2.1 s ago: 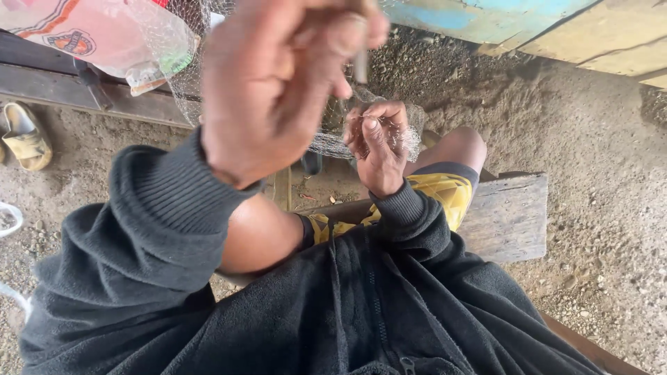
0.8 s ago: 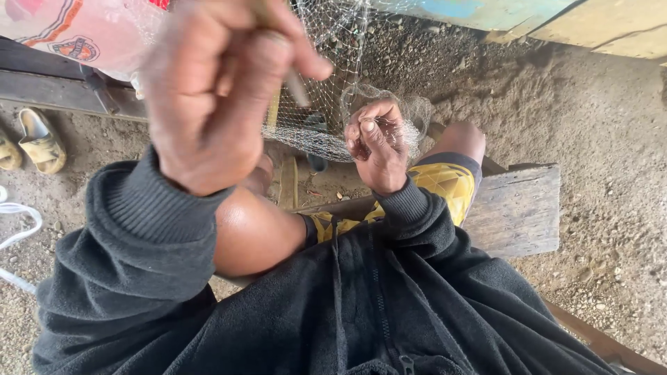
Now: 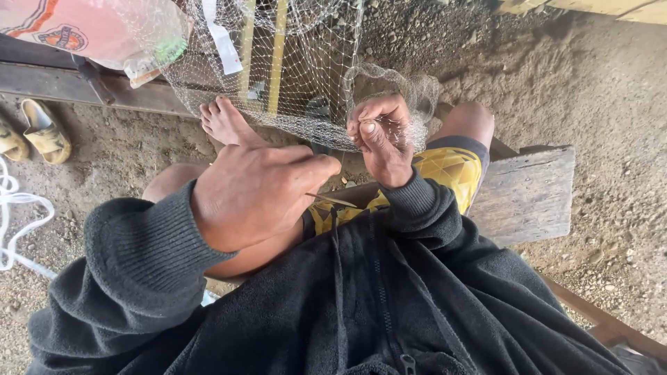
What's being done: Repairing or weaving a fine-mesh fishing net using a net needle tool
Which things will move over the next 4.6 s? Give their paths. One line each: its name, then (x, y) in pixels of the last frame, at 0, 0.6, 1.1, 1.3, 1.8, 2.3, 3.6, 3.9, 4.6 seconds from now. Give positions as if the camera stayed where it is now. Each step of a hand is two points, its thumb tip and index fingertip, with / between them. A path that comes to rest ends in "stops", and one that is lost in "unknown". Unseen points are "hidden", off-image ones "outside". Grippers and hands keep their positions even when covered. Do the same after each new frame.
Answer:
wooden net needle: (302, 193) (272, 168) (275, 179) (291, 183) (329, 217) (348, 197) (345, 114) (339, 111) (322, 102)
fine-mesh fishing net: (313, 78) (318, 83) (319, 82) (316, 83) (313, 79) (305, 73) (318, 67) (306, 63) (310, 58)
left hand: (312, 179)/(332, 164) (302, 153)/(321, 160) (312, 162)/(325, 165) (312, 165)/(331, 169) (337, 193)/(351, 186) (395, 208)/(379, 159) (339, 119)/(348, 109) (367, 116)/(370, 108) (329, 102)/(321, 100)
right hand: (366, 122)/(367, 121) (360, 133)/(360, 128) (356, 137)/(356, 131) (346, 150)/(354, 132) (346, 140)/(349, 135) (362, 120)/(362, 121) (390, 96)/(371, 101) (355, 139)/(356, 112) (369, 116)/(354, 114)

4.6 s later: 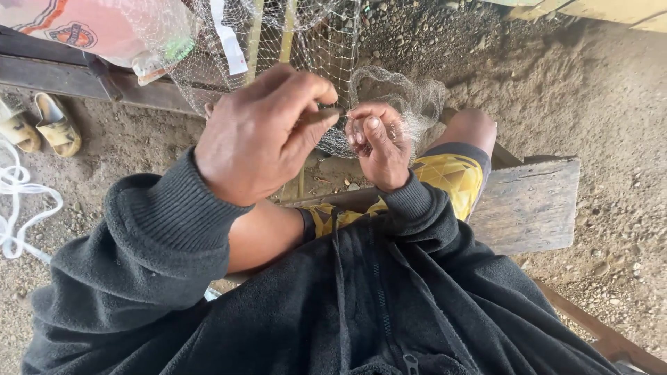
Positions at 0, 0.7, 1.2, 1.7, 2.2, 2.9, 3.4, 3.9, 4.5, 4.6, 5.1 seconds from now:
wooden net needle: (321, 107) (306, 124) (299, 114) (304, 124) (278, 93) (268, 122) (260, 120) (262, 118) (297, 94) (360, 124) (408, 231)
fine-mesh fishing net: (313, 63) (310, 73) (310, 68) (311, 70) (324, 69) (313, 70) (307, 72) (309, 71) (308, 71) (299, 77) (298, 77)
left hand: (328, 107)/(320, 105) (345, 128)/(331, 148) (342, 114)/(349, 127) (348, 121)/(348, 136) (333, 91)/(337, 109) (312, 108)/(312, 113) (300, 109)/(307, 115) (298, 106)/(307, 114) (369, 126)/(366, 121) (408, 179)/(422, 181) (427, 255)/(440, 259)
right hand: (370, 121)/(355, 119) (361, 135)/(354, 128) (357, 136)/(351, 129) (357, 139)/(354, 130) (350, 132)/(357, 130) (363, 120)/(347, 94) (352, 130)/(342, 103) (355, 130)/(344, 103) (351, 123)/(349, 116) (362, 125)/(353, 95) (396, 102)/(360, 81)

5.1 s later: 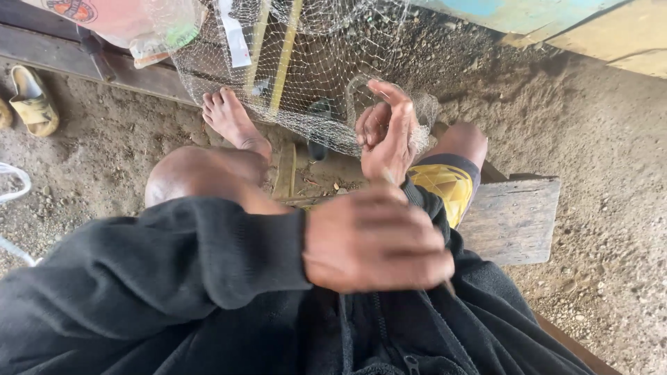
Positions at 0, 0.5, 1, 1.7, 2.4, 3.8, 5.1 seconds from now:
wooden net needle: (419, 231) (351, 118) (380, 110) (490, 79) (349, 157) (361, 211) (364, 212)
fine-mesh fishing net: (313, 75) (316, 68) (319, 68) (283, 62) (312, 75) (325, 98) (314, 86)
left hand: (437, 255)/(450, 260) (340, 114)/(346, 116) (361, 118)/(372, 112) (469, 85)/(499, 76) (350, 149)/(350, 153) (390, 205)/(385, 173) (392, 207)/(391, 183)
right hand: (407, 108)/(372, 85) (406, 119)/(379, 88) (402, 118)/(360, 107) (367, 124)/(351, 116) (366, 128)/(368, 114) (372, 142)/(370, 139) (368, 128)/(365, 126)

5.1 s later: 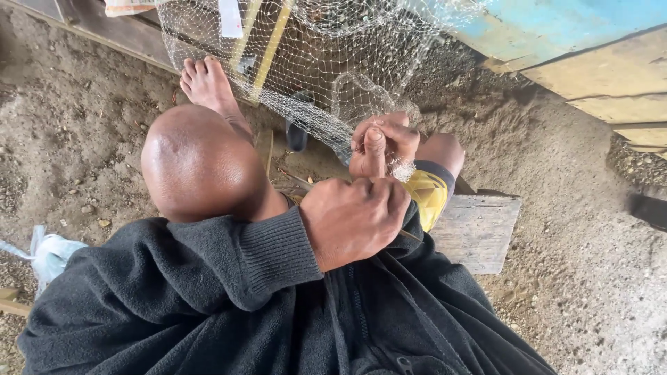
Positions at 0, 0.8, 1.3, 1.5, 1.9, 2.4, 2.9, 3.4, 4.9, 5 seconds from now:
wooden net needle: (360, 208) (314, 115) (306, 115) (314, 109) (314, 101) (339, 118) (370, 112) (444, 98) (346, 228) (349, 224)
fine-mesh fishing net: (328, 71) (340, 56) (342, 53) (342, 50) (345, 52) (343, 53) (327, 16) (387, 59) (347, 79) (344, 78)
left hand: (389, 206)/(390, 183) (359, 134)/(360, 116) (346, 126)/(344, 107) (356, 122)/(355, 101) (354, 118)/(352, 103) (374, 123)/(385, 111) (451, 113)/(446, 120) (446, 88)/(449, 74) (380, 213)/(392, 190) (378, 209)/(393, 186)
right hand: (376, 124)/(373, 122) (371, 124)/(377, 119) (390, 124)/(383, 127) (392, 123)/(382, 127) (392, 124)/(385, 130) (381, 130)/(371, 135) (350, 147)/(355, 127) (372, 131)/(370, 124) (367, 151)/(375, 146) (374, 148)/(377, 146)

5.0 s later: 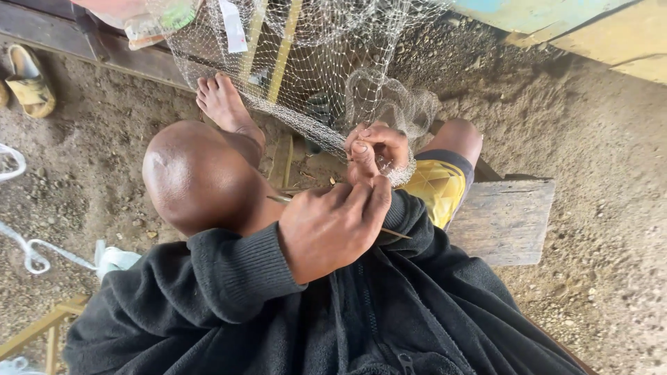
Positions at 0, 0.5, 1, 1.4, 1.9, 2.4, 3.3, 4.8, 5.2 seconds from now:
wooden net needle: (340, 218) (349, 197) (403, 204) (405, 204) (376, 185) (347, 167) (357, 177) (357, 157) (359, 140)
fine-mesh fishing net: (323, 75) (301, 69) (314, 69) (336, 70) (320, 70) (322, 69) (323, 64) (319, 65) (318, 62)
left hand: (368, 201)/(380, 177) (397, 200)/(399, 173) (427, 211)/(416, 167) (419, 205)/(420, 164) (369, 165)/(391, 137) (349, 131)/(374, 130) (371, 136)/(389, 152) (357, 164)/(360, 152) (358, 148)/(364, 131)
right hand: (361, 140)/(365, 138) (364, 127)/(361, 125) (379, 123)/(374, 121) (421, 148)/(414, 146) (394, 113)/(385, 114) (412, 112)/(396, 117) (396, 119)/(379, 121) (381, 123)/(383, 123) (372, 131)/(374, 128)

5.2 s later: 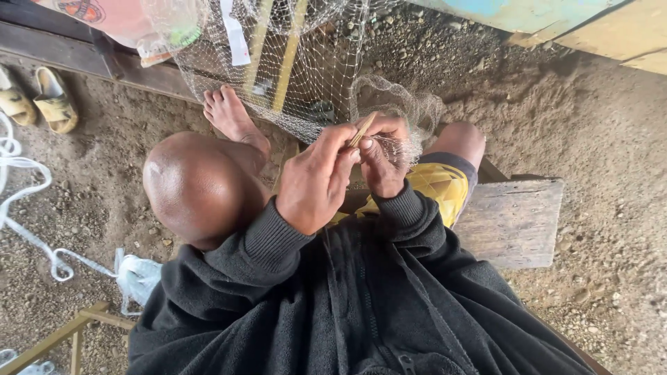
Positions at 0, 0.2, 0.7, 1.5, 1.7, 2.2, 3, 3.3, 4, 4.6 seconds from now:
wooden net needle: (352, 143) (360, 126) (377, 50) (289, 83) (299, 85) (329, 86) (288, 130) (333, 93) (310, 78) hidden
fine-mesh fishing net: (313, 71) (313, 68) (365, 94) (318, 46) (309, 42) (318, 29) (310, 60) (313, 51) (316, 66) (303, 67)
left hand: (351, 150)/(356, 134) (358, 133)/(362, 126) (367, 30)/(375, 37) (327, 96)/(325, 85) (324, 97)/(321, 82) (339, 86)/(342, 79) (319, 118)/(294, 146) (350, 105)/(336, 123) (336, 83)/(299, 115) (359, 134)/(358, 157)
right hand: (367, 135)/(369, 132) (361, 138)/(359, 132) (384, 120)/(373, 115) (397, 104)/(387, 110) (392, 106)/(387, 114) (391, 103)/(384, 112) (390, 106)/(382, 114) (386, 111)/(377, 118) (390, 108)/(385, 113) (382, 142)/(384, 111)

